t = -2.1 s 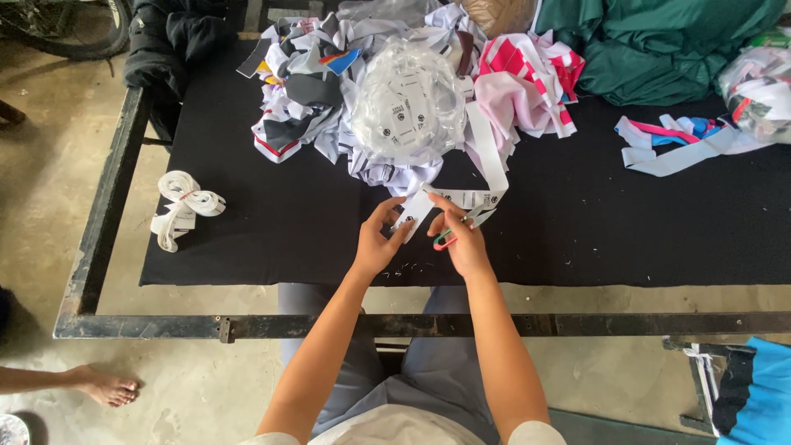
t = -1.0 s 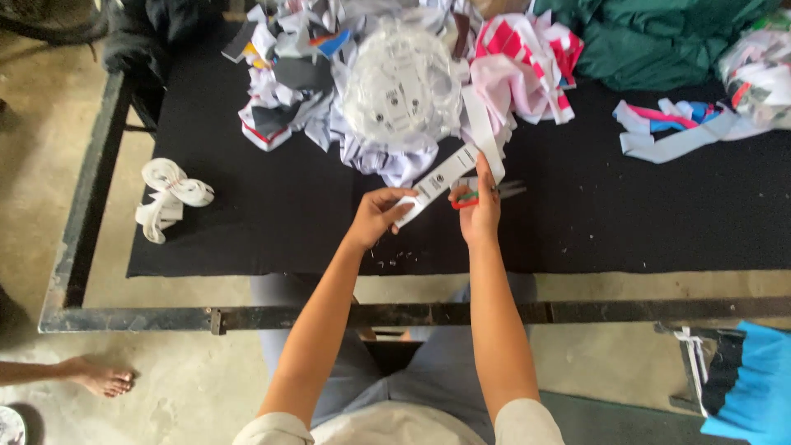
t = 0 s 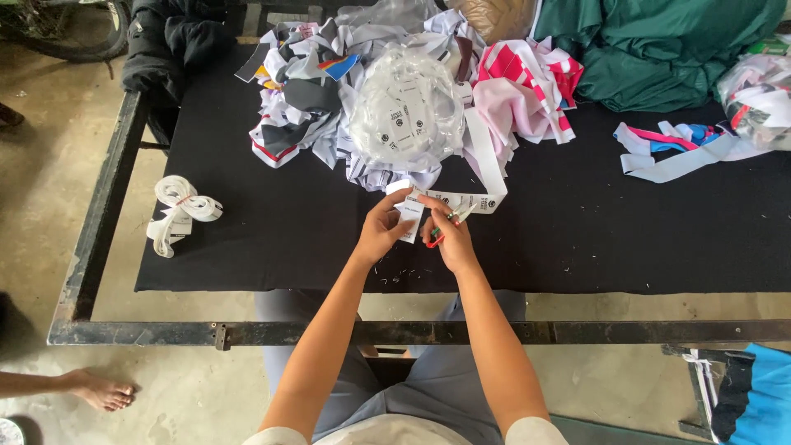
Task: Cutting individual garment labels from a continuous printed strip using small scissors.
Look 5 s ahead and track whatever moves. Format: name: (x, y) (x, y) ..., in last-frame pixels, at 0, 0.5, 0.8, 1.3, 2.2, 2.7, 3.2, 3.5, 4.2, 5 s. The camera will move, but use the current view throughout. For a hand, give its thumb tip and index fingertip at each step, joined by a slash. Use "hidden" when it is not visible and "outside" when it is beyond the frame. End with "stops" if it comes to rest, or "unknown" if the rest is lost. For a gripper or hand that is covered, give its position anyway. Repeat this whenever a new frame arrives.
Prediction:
small red and green thread snips: (449, 226) (444, 227) (444, 225) (443, 225) (446, 217) (442, 210) (445, 210) (454, 206) (441, 210) hidden
single white garment label: (408, 220) (407, 224) (405, 219) (403, 221) (394, 207) (396, 215) (398, 216) (398, 218) (397, 216) (403, 221)
left hand: (412, 224)/(409, 190) (404, 207)/(411, 195) (397, 205)/(396, 180) (403, 212)/(398, 185) (393, 205)/(383, 181) (400, 210)/(394, 193) (405, 212)/(399, 195) (407, 213)/(401, 195) (406, 215)/(398, 188) (408, 223)/(404, 198)
right hand: (434, 211)/(422, 196) (421, 220)/(410, 220) (420, 221)/(409, 214) (422, 219)/(412, 208) (433, 208)/(434, 208) (432, 210)/(439, 195) (433, 208)/(438, 209) (443, 206)/(442, 208) (448, 204)/(436, 208) (451, 204)/(444, 229)

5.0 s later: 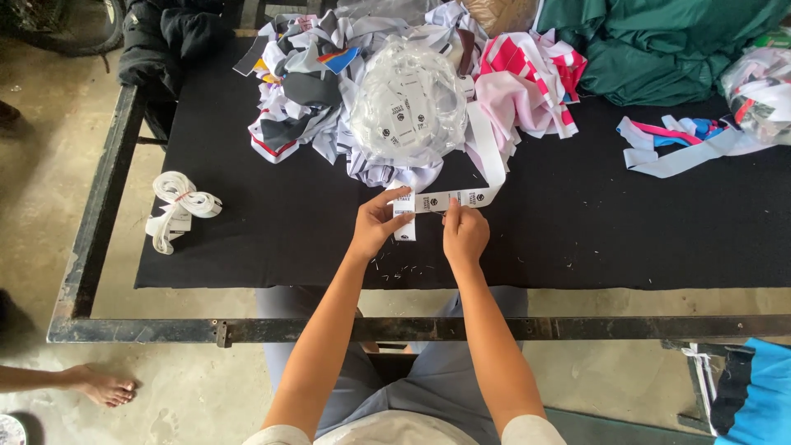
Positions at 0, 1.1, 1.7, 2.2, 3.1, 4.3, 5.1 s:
single white garment label: (404, 218) (417, 232) (418, 232) (418, 233) (417, 233) (419, 236) (409, 221)
left hand: (408, 219)/(405, 194) (424, 233)/(426, 205) (424, 233)/(427, 204) (424, 234)/(427, 204) (425, 234)/(428, 203) (427, 235)/(430, 205) (414, 213)/(399, 185)
right hand: (452, 200)/(445, 225) (448, 206)/(447, 234) (449, 205)/(447, 233) (449, 205)/(448, 233) (449, 205)/(447, 234) (442, 206)/(442, 231) (450, 202)/(448, 199)

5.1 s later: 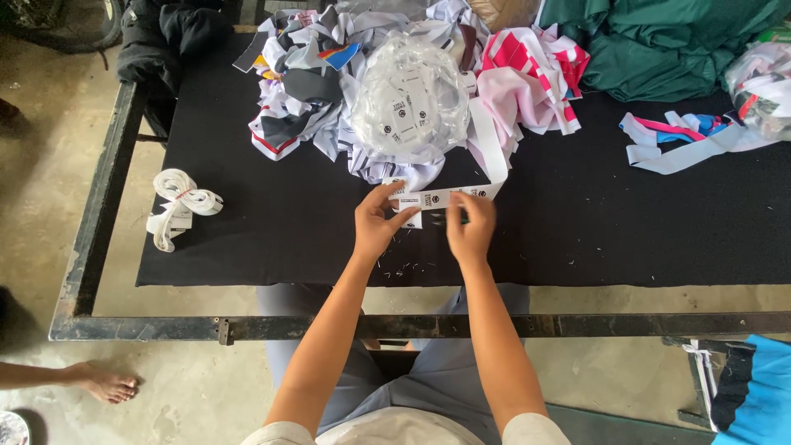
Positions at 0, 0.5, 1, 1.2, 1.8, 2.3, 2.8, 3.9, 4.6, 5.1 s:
single white garment label: (412, 219) (417, 206) (431, 206) (430, 205) (429, 200) (420, 197) (417, 200) (390, 183) (408, 196) (412, 200)
left hand: (417, 210)/(401, 182) (424, 212)/(412, 185) (426, 219)/(423, 202) (423, 216)/(421, 202) (417, 210)/(416, 205) (402, 200)/(401, 196) (397, 197)/(397, 192) (391, 188)/(392, 194) (405, 196)/(402, 200) (409, 200)/(406, 202)
right hand: (452, 199)/(451, 196) (427, 206)/(426, 206) (446, 199)/(448, 196) (446, 200)/(447, 195) (449, 200)/(451, 196) (439, 204)/(438, 202) (438, 207)/(436, 209) (419, 213)/(417, 212) stops

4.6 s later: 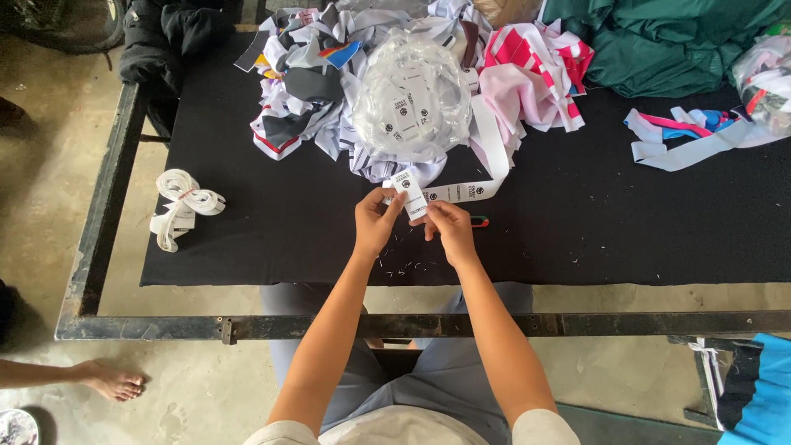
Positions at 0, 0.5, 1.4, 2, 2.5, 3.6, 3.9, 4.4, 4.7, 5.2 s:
small red and green thread snips: (472, 221) (472, 221) (472, 221) (472, 221) (472, 221) (472, 221) (472, 221) (460, 241) (456, 231) (446, 222)
single white garment label: (409, 194) (412, 198) (418, 92) (408, 98) stops
left hand: (405, 195)/(403, 198) (410, 198)/(407, 200) (376, 191)/(400, 178) (388, 192)/(401, 172) (433, 222)/(433, 195) (411, 212)/(407, 185) (424, 228)/(425, 207) (398, 206)/(399, 205) (397, 204)/(399, 206) (392, 200)/(394, 204)
right hand: (426, 208)/(420, 210) (423, 208)/(419, 204) (422, 106)/(422, 100) (414, 113)/(433, 103) (430, 207)/(434, 197) (433, 214)/(426, 207) (431, 218)/(421, 213) (465, 213)/(461, 205) (461, 225)/(454, 215) (453, 224)/(452, 220)

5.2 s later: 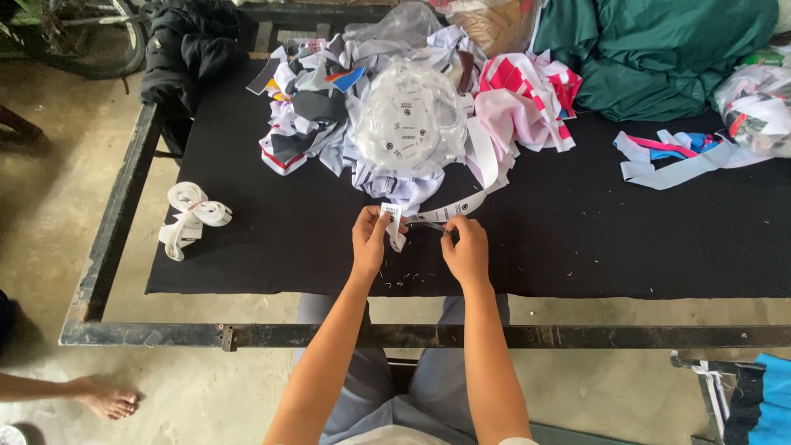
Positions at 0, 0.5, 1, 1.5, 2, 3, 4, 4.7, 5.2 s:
small red and green thread snips: (439, 226) (433, 214) (430, 215) (419, 215) stops
left hand: (390, 211)/(392, 215) (393, 214)/(386, 199) (398, 211)/(395, 204) (403, 216)/(395, 199) (405, 218)/(397, 200) stops
right hand: (449, 236)/(448, 232) (426, 225)/(432, 216) (429, 221)/(425, 217) (423, 224)/(416, 218) stops

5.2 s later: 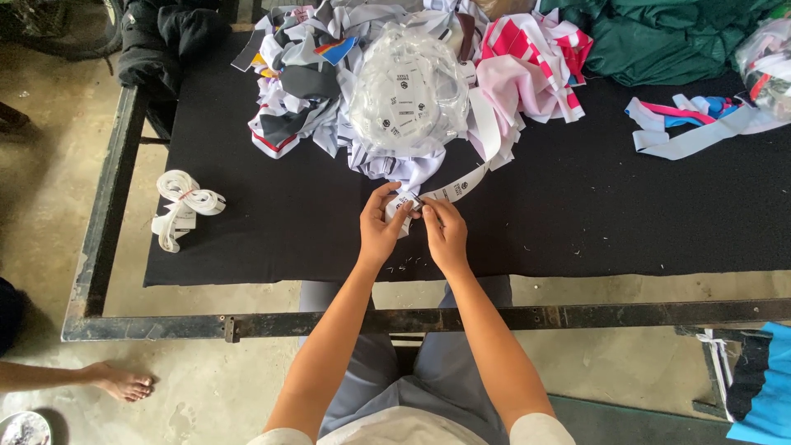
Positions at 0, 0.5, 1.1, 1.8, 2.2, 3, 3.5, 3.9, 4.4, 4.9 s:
long white printed label strip: (480, 172) (479, 173) (481, 172) (482, 173) (481, 174) (472, 181) (415, 199) (397, 211) (409, 200) (407, 195)
small red and green thread snips: (421, 204) (420, 206) (421, 205) (433, 209) (436, 214) (455, 207) (486, 209) (484, 207) (478, 207) (447, 218)
left hand: (410, 203)/(400, 182) (408, 203)/(400, 182) (409, 203)/(399, 184) (407, 202)/(403, 184) (414, 208)/(410, 189) (428, 225)/(414, 192) (371, 196)/(363, 183) (336, 202)/(355, 182) (381, 199)/(370, 178) (403, 221)/(415, 201)
right hand: (427, 205)/(419, 201) (421, 207)/(417, 202) (423, 204)/(417, 202) (425, 207)/(427, 197) (418, 211)/(425, 206) (440, 206)/(442, 208) (482, 210)/(481, 202) (477, 217)/(477, 215) (465, 203)/(469, 200) (436, 211)/(433, 181)

